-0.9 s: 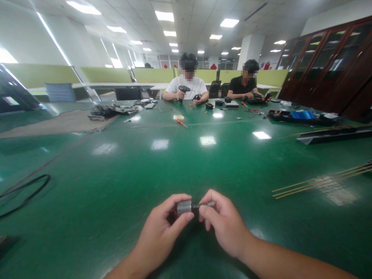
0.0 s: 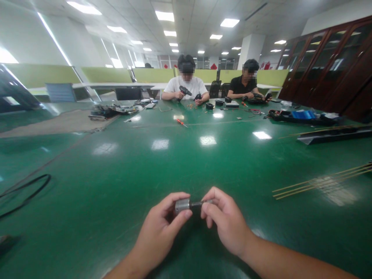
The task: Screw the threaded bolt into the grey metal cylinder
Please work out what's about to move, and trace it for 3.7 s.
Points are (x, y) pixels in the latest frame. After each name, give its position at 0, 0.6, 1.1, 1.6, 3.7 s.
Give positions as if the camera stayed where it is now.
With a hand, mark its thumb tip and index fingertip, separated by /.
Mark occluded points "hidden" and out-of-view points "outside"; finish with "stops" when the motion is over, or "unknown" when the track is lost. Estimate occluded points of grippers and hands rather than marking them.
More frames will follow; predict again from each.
left hand: (188, 210)/(189, 199) (188, 207)/(188, 198) (187, 207)/(186, 198) (184, 205)/(184, 195) outside
right hand: (203, 205)/(204, 208) (204, 203)/(205, 205) (206, 204)/(207, 203) (206, 203)/(208, 201) outside

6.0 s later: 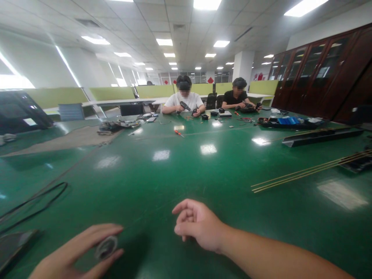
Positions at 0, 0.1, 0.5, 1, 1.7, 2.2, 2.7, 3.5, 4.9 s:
grey metal cylinder with shaft: hidden (148, 215) (176, 206) (177, 203) (178, 205) (178, 206) (178, 206) (177, 204) (175, 203)
right hand: (175, 231)/(175, 215) (185, 215)/(184, 200) (192, 217)/(187, 192) (187, 210)/(186, 200) (186, 209)/(186, 206) (185, 209)/(189, 208) (186, 207)/(190, 208) (187, 205)/(190, 207) (185, 204)/(189, 206)

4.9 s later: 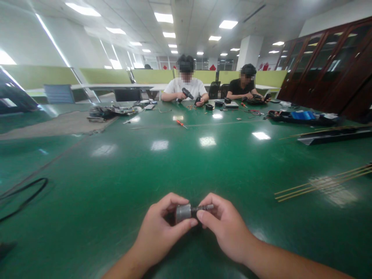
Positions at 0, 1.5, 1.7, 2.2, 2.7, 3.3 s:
grey metal cylinder with shaft: (184, 212) (184, 212) (184, 213) (180, 209) stops
left hand: (193, 218)/(187, 207) (194, 218)/(187, 209) (194, 220)/(187, 210) (190, 216)/(183, 206) (190, 215)/(182, 205) (188, 213)/(181, 204)

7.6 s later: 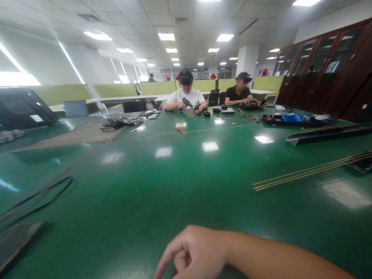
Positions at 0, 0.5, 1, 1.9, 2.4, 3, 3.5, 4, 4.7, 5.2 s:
grey metal cylinder with shaft: hidden hidden (140, 214) (175, 203) stops
right hand: outside outside (178, 232)/(174, 208) (192, 216)/(183, 199) (186, 214)/(183, 207) (186, 210)/(184, 206) (186, 209)/(184, 207) stops

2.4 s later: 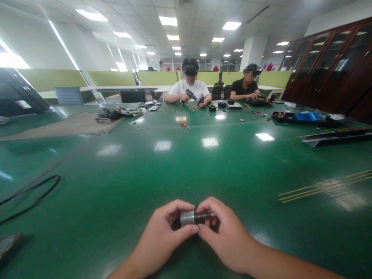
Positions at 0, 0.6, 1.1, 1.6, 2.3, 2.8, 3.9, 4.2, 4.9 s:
right hand: (201, 230)/(197, 222) (201, 225)/(198, 220) (201, 224)/(199, 222) stops

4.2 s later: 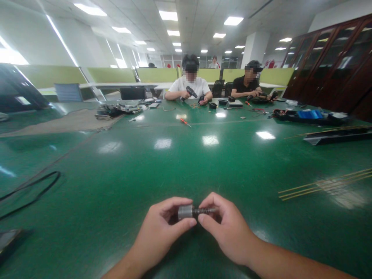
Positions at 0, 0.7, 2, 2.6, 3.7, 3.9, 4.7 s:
grey metal cylinder with shaft: (186, 212) (185, 211) (185, 210) (185, 210) (184, 209) (182, 208) (175, 201)
left hand: (195, 220)/(192, 205) (194, 220)/(192, 205) (194, 219)/(190, 204) (193, 220)/(191, 203) (193, 217)/(190, 203) (192, 215)/(188, 202) (184, 203)/(179, 195)
right hand: (200, 217)/(200, 214) (200, 217)/(201, 214) (201, 216)/(202, 213) (200, 216)/(201, 213) (201, 215)/(204, 214) (202, 213)/(205, 214) (214, 193)/(215, 202)

